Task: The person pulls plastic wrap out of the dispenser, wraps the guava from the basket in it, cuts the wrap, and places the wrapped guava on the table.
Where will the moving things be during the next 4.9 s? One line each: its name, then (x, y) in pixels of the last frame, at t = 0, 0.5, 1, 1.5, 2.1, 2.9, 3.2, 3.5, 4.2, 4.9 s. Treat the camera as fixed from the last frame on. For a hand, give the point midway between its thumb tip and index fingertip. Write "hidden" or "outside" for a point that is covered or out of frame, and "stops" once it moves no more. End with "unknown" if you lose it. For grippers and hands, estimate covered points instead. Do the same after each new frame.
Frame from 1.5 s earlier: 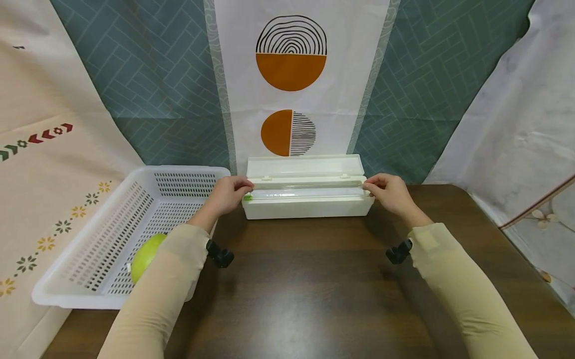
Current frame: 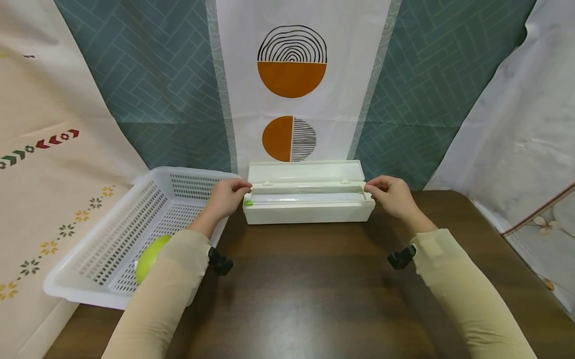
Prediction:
right hand: (363, 189) (364, 188) (367, 185) (367, 184) (369, 183) (369, 182) (370, 181) (371, 181) stops

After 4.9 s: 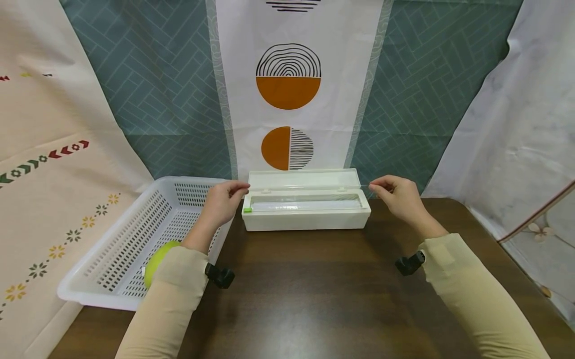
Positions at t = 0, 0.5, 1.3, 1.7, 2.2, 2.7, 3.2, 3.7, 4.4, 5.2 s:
right hand: (369, 187) (370, 186) (370, 185) (371, 184) (370, 182) (372, 182) (373, 182) (375, 181) (378, 181) (380, 180)

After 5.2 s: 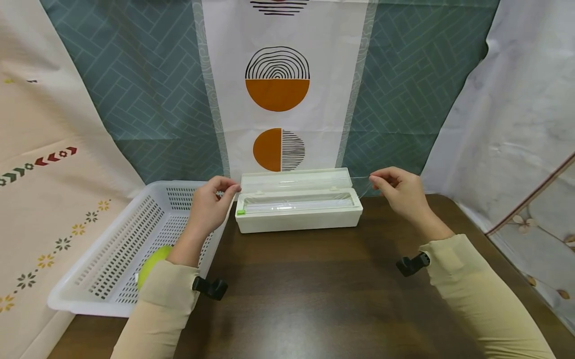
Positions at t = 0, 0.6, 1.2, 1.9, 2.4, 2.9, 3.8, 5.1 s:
right hand: (370, 179) (370, 177) (373, 176) (375, 175) (376, 172) (378, 171) (383, 171) (389, 172)

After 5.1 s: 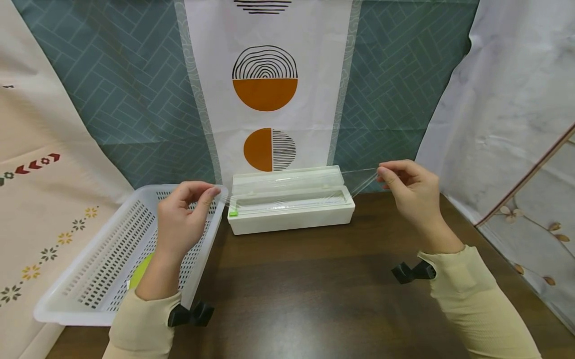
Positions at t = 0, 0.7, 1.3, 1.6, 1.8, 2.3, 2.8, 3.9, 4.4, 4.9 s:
clear plastic wrap: (296, 190) (297, 193) (297, 189) (298, 188) (298, 189) (299, 188) (300, 192) (298, 212) (299, 219) (300, 226)
left hand: (212, 189) (211, 194) (214, 185) (216, 184) (214, 184) (211, 184) (212, 192) (219, 215) (223, 225) (227, 233)
right hand: (378, 169) (384, 173) (387, 168) (390, 168) (390, 167) (393, 165) (395, 170) (386, 191) (382, 202) (379, 211)

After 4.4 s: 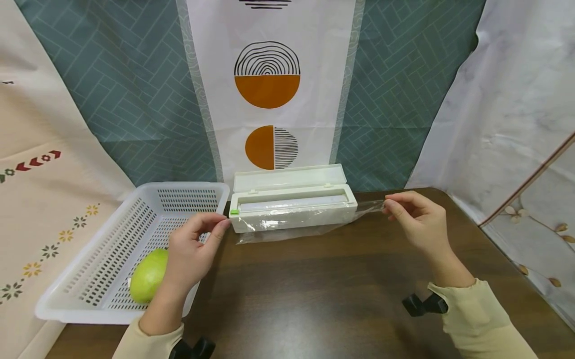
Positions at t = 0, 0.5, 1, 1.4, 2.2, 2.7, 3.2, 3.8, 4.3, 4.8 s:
clear plastic wrap: (301, 218) (302, 225) (303, 231) (303, 237) (302, 248) (302, 255) (303, 259) (302, 264) stops
left hand: (224, 224) (228, 232) (234, 240) (238, 247) (248, 268) (248, 289) (253, 298) (252, 281) (236, 261) (217, 251)
right hand: (385, 202) (383, 211) (379, 219) (375, 230) (369, 250) (367, 271) (369, 286) stops

